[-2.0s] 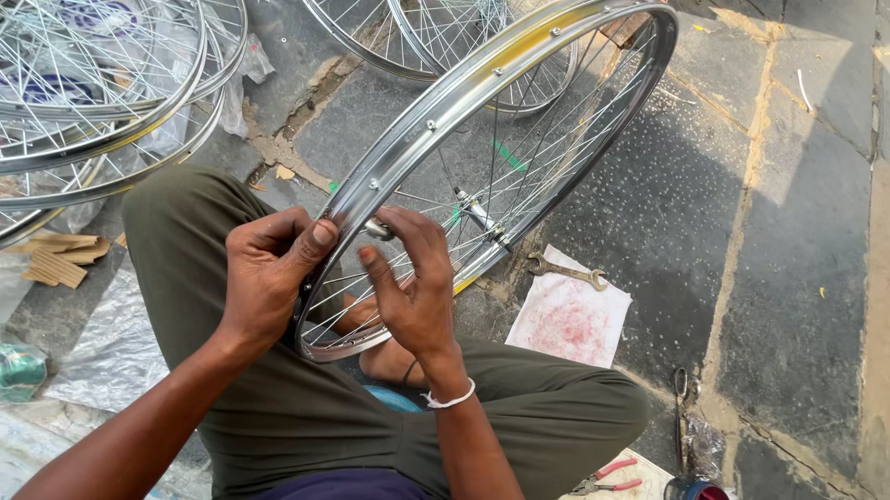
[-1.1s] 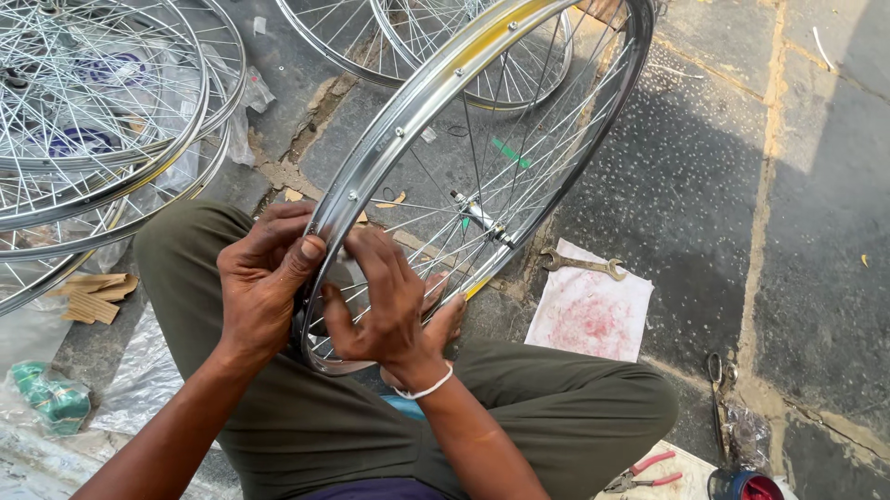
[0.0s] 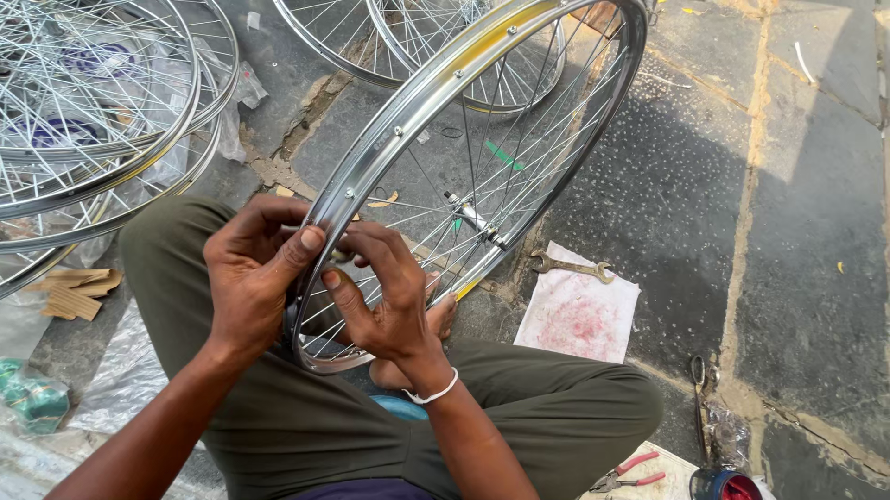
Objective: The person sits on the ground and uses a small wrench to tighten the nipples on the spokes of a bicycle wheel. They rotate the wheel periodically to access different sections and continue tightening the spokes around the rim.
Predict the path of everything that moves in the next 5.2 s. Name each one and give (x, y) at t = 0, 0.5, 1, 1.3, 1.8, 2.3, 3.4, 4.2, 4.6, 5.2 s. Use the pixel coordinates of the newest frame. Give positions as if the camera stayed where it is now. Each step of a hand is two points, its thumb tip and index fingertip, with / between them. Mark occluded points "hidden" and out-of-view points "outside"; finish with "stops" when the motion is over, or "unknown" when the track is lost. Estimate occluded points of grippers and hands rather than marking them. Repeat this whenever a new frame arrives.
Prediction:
chrome spoked bicycle wheel: (471, 208) (447, 209) (462, 209) (466, 213) (463, 206) (462, 212) (481, 199) (496, 208) stops
small round metal spoke wrench: (342, 253) (375, 246) (343, 267) (342, 269) (346, 263) (342, 270) (343, 259) (342, 263) (334, 265) (334, 266)
left hand: (314, 228)/(319, 220) (328, 180)/(329, 226) (307, 253)/(313, 284) (307, 252)/(310, 253) (309, 252)/(319, 249) (307, 255)/(317, 251) (310, 247)/(319, 259) (305, 251)/(309, 245) stops
right hand: (331, 276)/(338, 237) (356, 259)/(384, 243) (354, 290)/(352, 253) (337, 282)/(345, 244) (336, 279)/(357, 230) (335, 281)/(342, 258) (348, 289)/(354, 241) (344, 279)/(352, 238) (343, 275)/(350, 226) (337, 277)/(342, 230)

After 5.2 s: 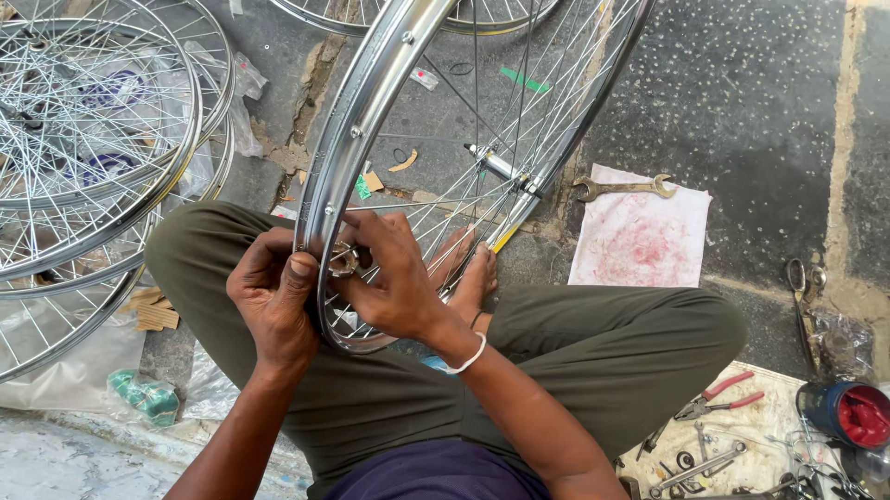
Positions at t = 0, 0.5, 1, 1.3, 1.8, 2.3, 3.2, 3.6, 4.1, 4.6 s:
chrome spoked bicycle wheel: (496, 158) (458, 165) (462, 172) (463, 167) (464, 175) (459, 170) (479, 163) (503, 161) stops
small round metal spoke wrench: (342, 260) (410, 231) (365, 266) (358, 266) (351, 275) (342, 273) (350, 242) (337, 244) (333, 234) (339, 232)
left hand: (302, 256)/(310, 246) (299, 215)/(326, 254) (312, 267)/(324, 261) (310, 264)/(326, 260) (314, 266)/(329, 257) (309, 263)/(323, 256) (304, 241)/(329, 253) (294, 229)/(315, 227) (285, 227)/(308, 231) (292, 233)/(312, 228)
right hand: (348, 270)/(340, 221) (397, 253)/(412, 227) (347, 289)/(352, 252) (354, 287)/(358, 248) (355, 299)/(354, 269) (346, 299)/(347, 244) (364, 273)/(354, 223) (350, 267)/(339, 212) (343, 254)/(333, 188) (335, 247)/(329, 182)

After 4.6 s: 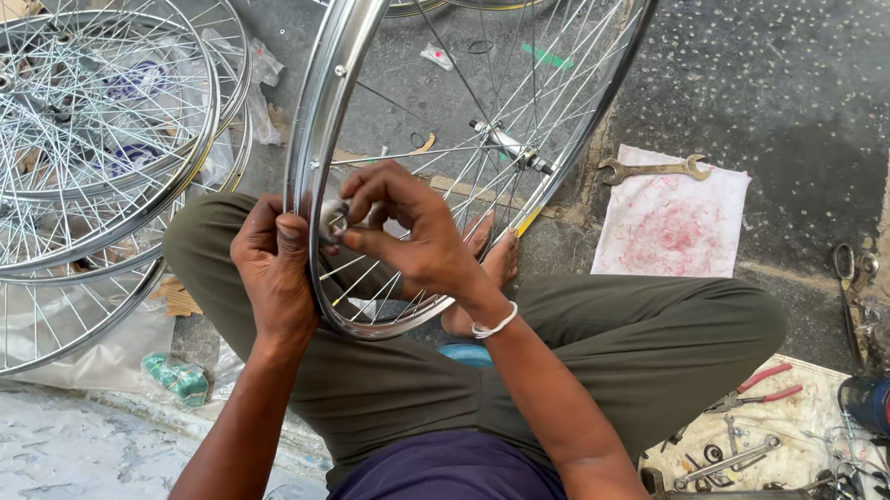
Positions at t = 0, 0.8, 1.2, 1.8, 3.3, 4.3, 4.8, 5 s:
chrome spoked bicycle wheel: (502, 137) (436, 145) (421, 147) (405, 152) (412, 142) (466, 133) stops
small round metal spoke wrench: (334, 221) (362, 192) (319, 237) (318, 229) (356, 188) (333, 228) (336, 219) (328, 225)
left hand: (284, 222)/(308, 217) (273, 160)/(298, 217) (281, 238)/(307, 272) (275, 223)/(296, 221) (280, 152)/(313, 210) (289, 214)/(301, 213) stops
right hand: (331, 236)/(321, 170) (344, 218)/(364, 185) (328, 269)/(324, 233) (315, 263)/(318, 207) (343, 209)/(351, 178) (338, 249)/(339, 195) (335, 234)/(332, 183) (331, 249)/(330, 221)

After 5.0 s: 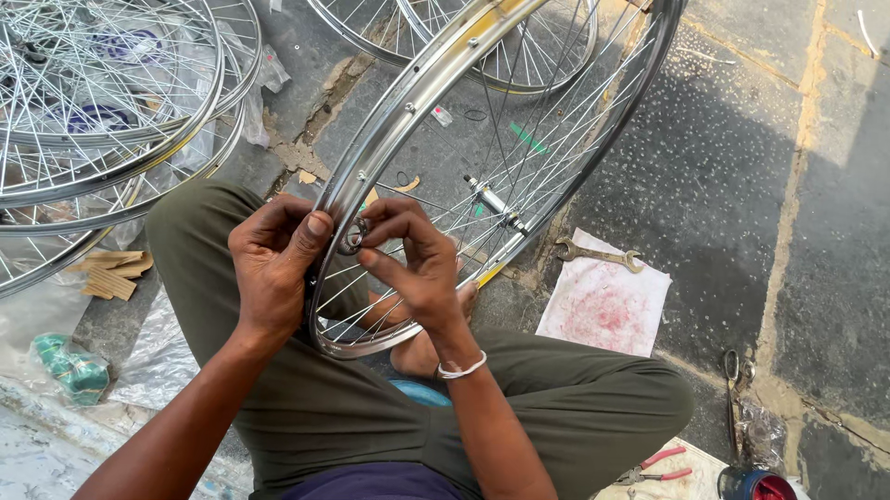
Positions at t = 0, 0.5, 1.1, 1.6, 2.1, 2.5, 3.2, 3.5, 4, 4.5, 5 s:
chrome spoked bicycle wheel: (492, 194) (491, 190) (490, 191) (492, 199) (488, 194) (488, 194) (474, 189) (488, 196) (500, 202) (492, 195) (497, 189)
small round metal spoke wrench: (352, 237) (349, 240) (356, 245) (356, 259) (353, 258) (357, 256) (368, 227) (381, 223) (355, 241) (355, 240) (361, 226)
left hand: (317, 220)/(323, 221) (322, 219)/(324, 213) (319, 231)/(330, 255) (318, 237)/(329, 240) (320, 235)/(331, 237) (319, 240)/(330, 242) (337, 186)/(335, 224) (321, 222)/(324, 254) (327, 222)/(333, 212) (324, 227)/(343, 220) (326, 230)/(321, 220)
right hand: (349, 259)/(354, 234) (339, 262)/(355, 211) (375, 284)/(377, 241) (356, 276)/(361, 241) (341, 285)/(346, 233) (346, 271)/(367, 233) (369, 253)/(380, 236) (372, 247)/(383, 209) (350, 259)/(348, 216) (369, 252)/(367, 216) (359, 239)/(351, 221)

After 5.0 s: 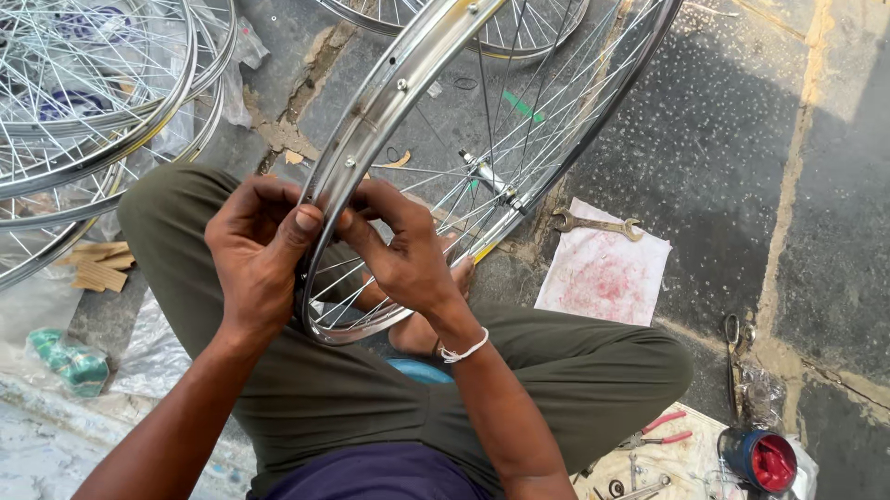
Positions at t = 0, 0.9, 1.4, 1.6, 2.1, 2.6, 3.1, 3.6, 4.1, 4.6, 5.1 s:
chrome spoked bicycle wheel: (488, 171) (485, 182) (486, 174) (488, 176) (484, 177) (489, 174) (457, 186) (478, 187) stops
small round metal spoke wrench: (348, 215) (343, 231) (333, 219) (337, 222) (333, 222) (342, 216) (332, 219) (393, 240) (355, 227) (364, 224) (357, 221)
left hand: (310, 220)/(306, 210) (304, 216)/(304, 209) (302, 207)/(304, 207) (303, 209)/(304, 212) (304, 209)/(303, 206) (305, 215)/(309, 213) (292, 164)/(310, 200) (329, 215)/(341, 245) (319, 205)/(328, 204) stops
right hand: (346, 229)/(337, 210) (331, 238)/(339, 193) (331, 244)/(336, 193) (321, 221)/(345, 191) (333, 239)/(339, 186) (333, 258)/(338, 204) (336, 243)/(344, 219) (370, 250)/(369, 215) (350, 247)/(359, 201) (355, 240)/(373, 193) (352, 249)/(361, 221)

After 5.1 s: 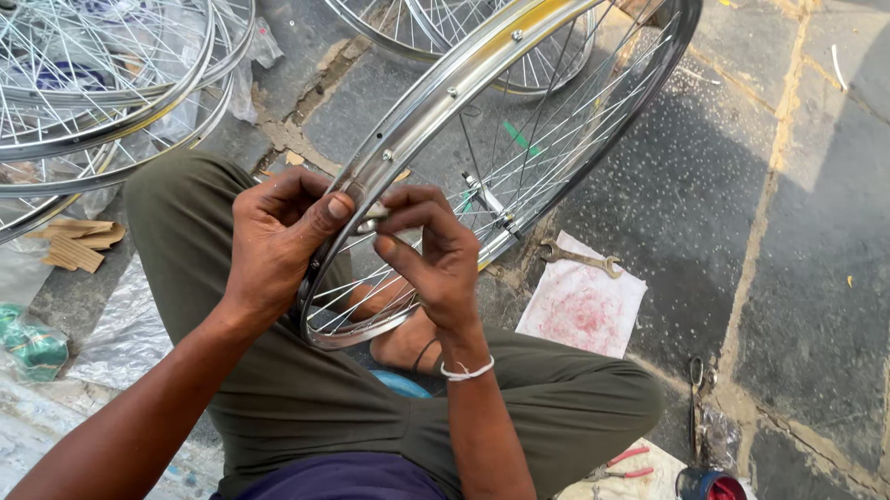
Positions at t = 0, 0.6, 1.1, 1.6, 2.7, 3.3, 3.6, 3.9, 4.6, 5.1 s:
chrome spoked bicycle wheel: (491, 194) (497, 190) (509, 189) (505, 194) (505, 197) (486, 199) (488, 189) (475, 185) (486, 191) (482, 189)
small round metal spoke wrench: (371, 217) (430, 211) (365, 229) (365, 229) (359, 235) (367, 262) (350, 262) (328, 240) (342, 246) (335, 245)
left hand: (340, 201)/(341, 201) (364, 177)/(347, 223) (336, 216)/(334, 213) (332, 210)/(332, 210) (336, 213)/(331, 206) (324, 228)/(313, 262) (317, 235)/(309, 265) (299, 216)/(309, 216) (308, 230)/(314, 228) (309, 230)/(313, 230)
right hand: (363, 244)/(376, 217) (409, 232)/(431, 207) (358, 249)/(376, 200) (357, 253)/(367, 224) (345, 253)/(359, 209) (379, 268)/(388, 234) (355, 271)/(361, 229) (337, 261)/(333, 227) (333, 274)/(344, 242) (334, 268)/(351, 216)

